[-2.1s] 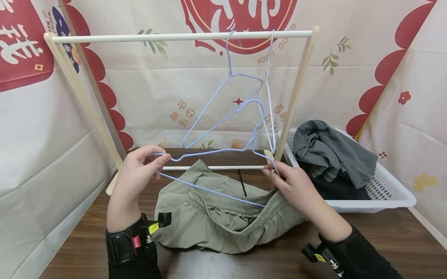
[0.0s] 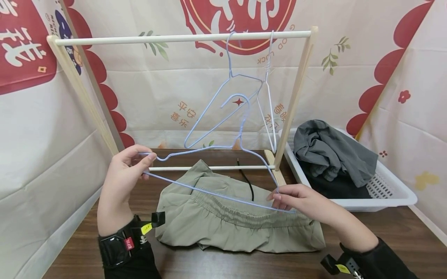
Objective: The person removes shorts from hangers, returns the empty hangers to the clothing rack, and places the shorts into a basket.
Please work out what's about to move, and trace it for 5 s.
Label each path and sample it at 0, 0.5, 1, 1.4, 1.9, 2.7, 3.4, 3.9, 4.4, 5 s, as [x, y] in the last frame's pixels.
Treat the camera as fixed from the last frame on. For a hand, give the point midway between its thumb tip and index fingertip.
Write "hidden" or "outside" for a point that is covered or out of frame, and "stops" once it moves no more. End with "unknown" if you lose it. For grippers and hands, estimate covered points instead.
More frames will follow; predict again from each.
light blue wire hanger: [222, 161] [223, 170] [220, 171] [214, 173] [208, 185] [199, 180] [188, 165] [182, 145] [176, 127] [175, 114]
left hand: [162, 157] [160, 158] [155, 147] [149, 141] [149, 140] [151, 135] [160, 139] unknown
right hand: [279, 198] [275, 209] [268, 209] [263, 218] [259, 223] [245, 231] [210, 211] [189, 188] [176, 173] [172, 157]

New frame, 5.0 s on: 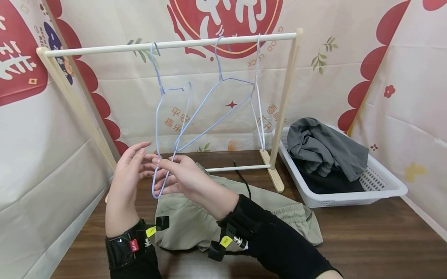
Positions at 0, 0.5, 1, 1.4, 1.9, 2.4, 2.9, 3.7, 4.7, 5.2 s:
light blue wire hanger: [168, 119] [164, 108] [163, 104] [165, 107] [169, 110] [171, 110] [170, 111] [164, 112] stops
left hand: [155, 145] [150, 147] [148, 148] [148, 148] [151, 148] [153, 148] [156, 149] [165, 151] [178, 160] [186, 165]
right hand: [167, 162] [158, 151] [152, 142] [156, 141] [160, 143] [161, 145] [166, 145] [171, 155] [205, 168] [226, 170]

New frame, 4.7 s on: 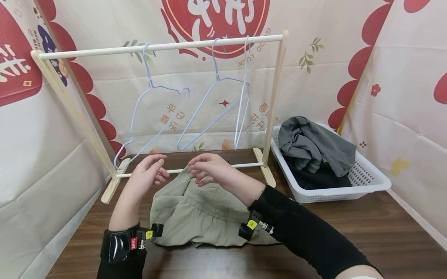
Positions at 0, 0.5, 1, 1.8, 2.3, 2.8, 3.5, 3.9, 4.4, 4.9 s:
left hand: [171, 158] [178, 163] [184, 167] [193, 173] [195, 177] [197, 182] [202, 194] [200, 199] [195, 199] [193, 195]
right hand: [197, 166] [218, 168] [233, 173] [253, 182] [261, 187] [265, 198] [277, 212] [283, 214] [283, 212] [284, 204]

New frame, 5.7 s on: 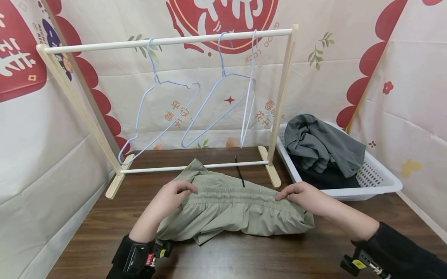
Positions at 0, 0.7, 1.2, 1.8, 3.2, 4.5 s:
left hand: [201, 191] [208, 184] [213, 180] [221, 176] [242, 182] [225, 178]
right hand: [289, 199] [277, 183] [274, 186] [262, 185] [241, 184] [248, 180]

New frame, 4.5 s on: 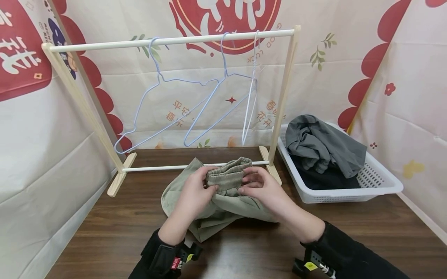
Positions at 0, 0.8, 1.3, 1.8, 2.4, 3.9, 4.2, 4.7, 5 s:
khaki green shorts: [223, 199] [225, 194] [229, 195] [235, 197] [244, 195] [240, 178] [238, 177] [237, 182] [240, 183]
left hand: [226, 177] [218, 170] [221, 170] [226, 172] [225, 162] [225, 140] [215, 136] [192, 136] [181, 140]
right hand: [249, 180] [255, 192] [259, 192] [262, 189] [262, 194] [243, 195] [250, 189] [267, 184] unknown

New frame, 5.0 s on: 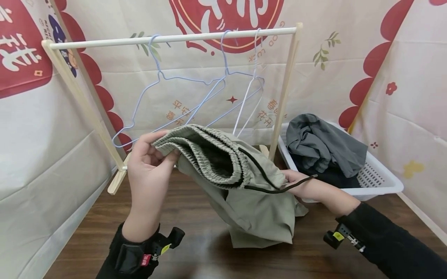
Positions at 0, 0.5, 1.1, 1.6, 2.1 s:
khaki green shorts: [241, 183] [248, 180] [255, 175] [264, 166] [269, 165]
left hand: [182, 140] [171, 156] [176, 171] [202, 175] [218, 180]

